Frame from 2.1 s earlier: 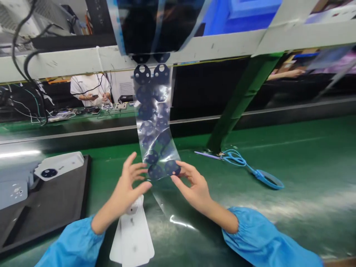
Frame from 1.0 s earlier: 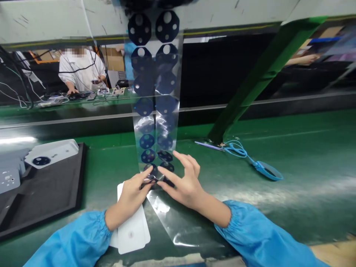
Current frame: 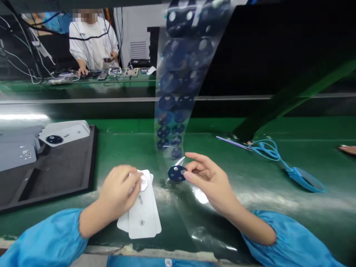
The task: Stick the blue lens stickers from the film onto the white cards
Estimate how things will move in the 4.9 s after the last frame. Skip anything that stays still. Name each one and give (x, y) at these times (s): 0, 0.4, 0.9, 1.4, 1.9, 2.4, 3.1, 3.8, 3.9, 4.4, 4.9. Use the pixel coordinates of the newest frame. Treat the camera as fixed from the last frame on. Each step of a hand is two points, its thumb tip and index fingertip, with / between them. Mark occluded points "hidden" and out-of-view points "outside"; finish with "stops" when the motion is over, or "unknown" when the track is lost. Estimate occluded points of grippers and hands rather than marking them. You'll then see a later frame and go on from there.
blue lens sticker: (177, 174) (139, 177) (137, 180) (138, 180) (139, 180) (139, 180) (139, 180) (140, 180) (140, 180) (140, 181) (142, 184)
left hand: (142, 183)/(145, 175) (148, 218)/(148, 204) (141, 217)/(147, 207) (141, 215)/(145, 207) (142, 214)/(145, 209) (142, 214)/(144, 210) (141, 215)/(145, 210) (143, 215)/(145, 209) (143, 215)/(146, 209) (143, 217)/(146, 209) (138, 206)/(145, 200)
right hand: (184, 172)/(184, 156) (145, 173)/(149, 175) (142, 177)/(147, 179) (143, 176)/(146, 179) (144, 177)/(146, 180) (144, 177)/(146, 179) (144, 177)/(146, 179) (145, 177)/(146, 179) (144, 177)/(146, 179) (145, 177)/(146, 180) (149, 176)/(148, 181)

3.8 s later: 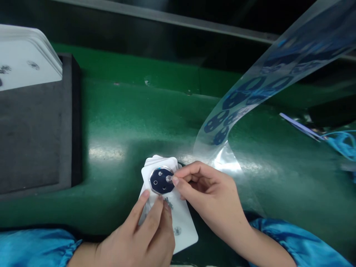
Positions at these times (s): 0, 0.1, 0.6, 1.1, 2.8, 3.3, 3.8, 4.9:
clear film strip with blue stickers: (267, 74) (267, 74) (267, 74) (267, 74) outside outside outside hidden
blue lens sticker: (162, 180) (162, 180) (159, 180) (154, 178) (140, 155) (90, 134) outside outside
white phone-back card: (171, 207) (171, 207) (171, 207) (171, 207) (144, 182) (91, 144) (1, 81) (11, 81)
left hand: (165, 232)/(166, 219) (166, 232)/(167, 219) (165, 232)/(168, 218) (158, 218)/(168, 207) (146, 230)/(140, 198) unknown
right hand: (173, 178)/(176, 182) (173, 178)/(176, 182) (173, 178)/(174, 182) (179, 175)/(177, 182) (279, 150)/(266, 114) (246, 148)/(234, 124) (278, 166)/(275, 133) (331, 234)/(288, 235)

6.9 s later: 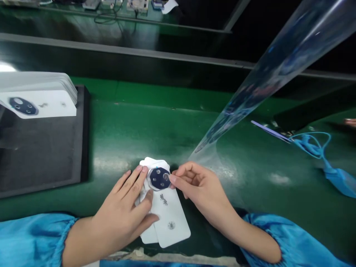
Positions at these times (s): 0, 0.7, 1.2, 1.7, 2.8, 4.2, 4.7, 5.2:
clear film strip with blue stickers: (250, 93) (250, 93) (250, 93) (250, 93) (250, 93) (250, 93) (250, 93) (244, 30)
white phone-back card: (167, 205) (167, 205) (167, 205) (167, 205) (167, 205) (167, 205) (167, 205) (159, 199)
left hand: (156, 214)/(152, 196) (156, 211)/(153, 194) (155, 211)/(154, 194) (155, 211)/(154, 193) (155, 210)/(153, 192) (152, 206)/(154, 181) (142, 204)/(152, 181) (170, 208)/(149, 191)
right hand: (168, 176)/(177, 179) (165, 176)/(173, 179) (165, 174)/(172, 178) (166, 173)/(172, 179) (168, 175)/(172, 180) (171, 182)/(165, 172) (158, 198)/(155, 170) (251, 129)/(244, 103)

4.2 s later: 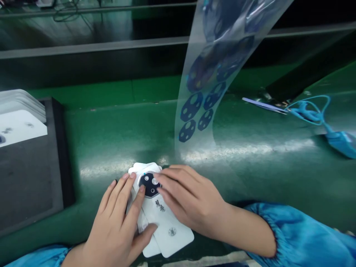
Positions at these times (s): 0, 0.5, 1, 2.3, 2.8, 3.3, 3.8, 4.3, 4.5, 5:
clear film strip with blue stickers: (214, 67) (214, 67) (198, 5) hidden outside outside outside outside outside (198, 122)
blue lens sticker: (150, 184) (145, 186) (142, 190) (94, 122) stops
blue lens sticker: hidden hidden hidden hidden hidden hidden hidden (212, 190) (212, 188) (235, 221)
white phone-back card: (164, 212) (164, 212) (154, 210) (94, 141) stops
white phone-back card: hidden hidden hidden outside outside outside outside outside outside (144, 236)
left hand: (148, 217)/(146, 190) (137, 218)/(143, 191) (168, 215)/(137, 207) (168, 162)/(144, 130) (210, 169)/(196, 158) (202, 174)/(196, 168) (209, 175)/(195, 167) (213, 174)/(192, 162) (199, 163)/(184, 155) (142, 244)/(152, 212)
right hand: (163, 188)/(155, 179) (153, 208)/(144, 179) (236, 117)/(226, 86) (271, 167)/(278, 152) (236, 165)/(246, 179) (229, 175)/(220, 173) (223, 178)/(219, 180) (232, 188)/(220, 192) (233, 195)/(217, 194) (256, 225)/(232, 187)

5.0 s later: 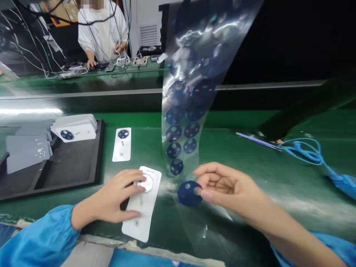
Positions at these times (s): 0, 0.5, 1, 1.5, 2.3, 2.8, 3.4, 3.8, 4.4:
blue lens sticker: (190, 193) (147, 178) (139, 178) (143, 177) (145, 178) (147, 183) (147, 183) (147, 184) hidden
white phone-back card: (140, 205) (152, 209) (152, 209) (152, 209) (152, 209) (152, 209) (152, 209) (152, 209) (133, 194)
left hand: (138, 214)/(148, 192) (144, 213)/(151, 202) (145, 215)/(147, 202) (147, 218)/(149, 205) (145, 217)/(148, 205) (146, 213)/(149, 202) (145, 215)/(148, 196) (145, 212)/(148, 195) (142, 214)/(152, 187)
right hand: (197, 192)/(194, 177) (150, 177)/(156, 176) (147, 180)/(153, 181) (151, 180)/(153, 180) (154, 182)/(154, 183) (153, 181)/(152, 182) (153, 180)/(153, 182) (155, 180)/(157, 184) (159, 176)/(157, 178)

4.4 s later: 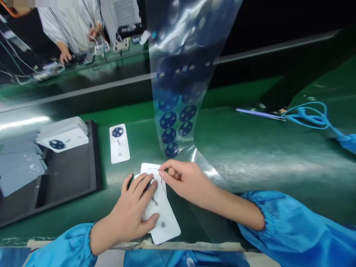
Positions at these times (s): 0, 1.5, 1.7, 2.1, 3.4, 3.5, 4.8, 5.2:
clear film strip with blue stickers: (181, 85) (161, 57) (166, 55) (186, 49) (185, 70) stops
blue lens sticker: hidden hidden hidden (179, 162) (169, 178) (162, 175) (155, 178) (155, 177)
white phone-back card: (139, 194) (117, 146) stops
left hand: (152, 212)/(157, 184) (149, 145)/(139, 133) (171, 160)/(141, 135) (175, 166)/(173, 152) (156, 202)/(159, 182) (160, 204)/(161, 184) (156, 204)/(154, 191) (157, 202)/(153, 188)
right hand: (162, 172)/(162, 175) (199, 145)/(201, 125) (197, 149)/(196, 133) (189, 164)/(183, 163) (175, 174)/(174, 166) (168, 173)/(169, 166) (159, 175)/(165, 176) (159, 174)/(165, 177)

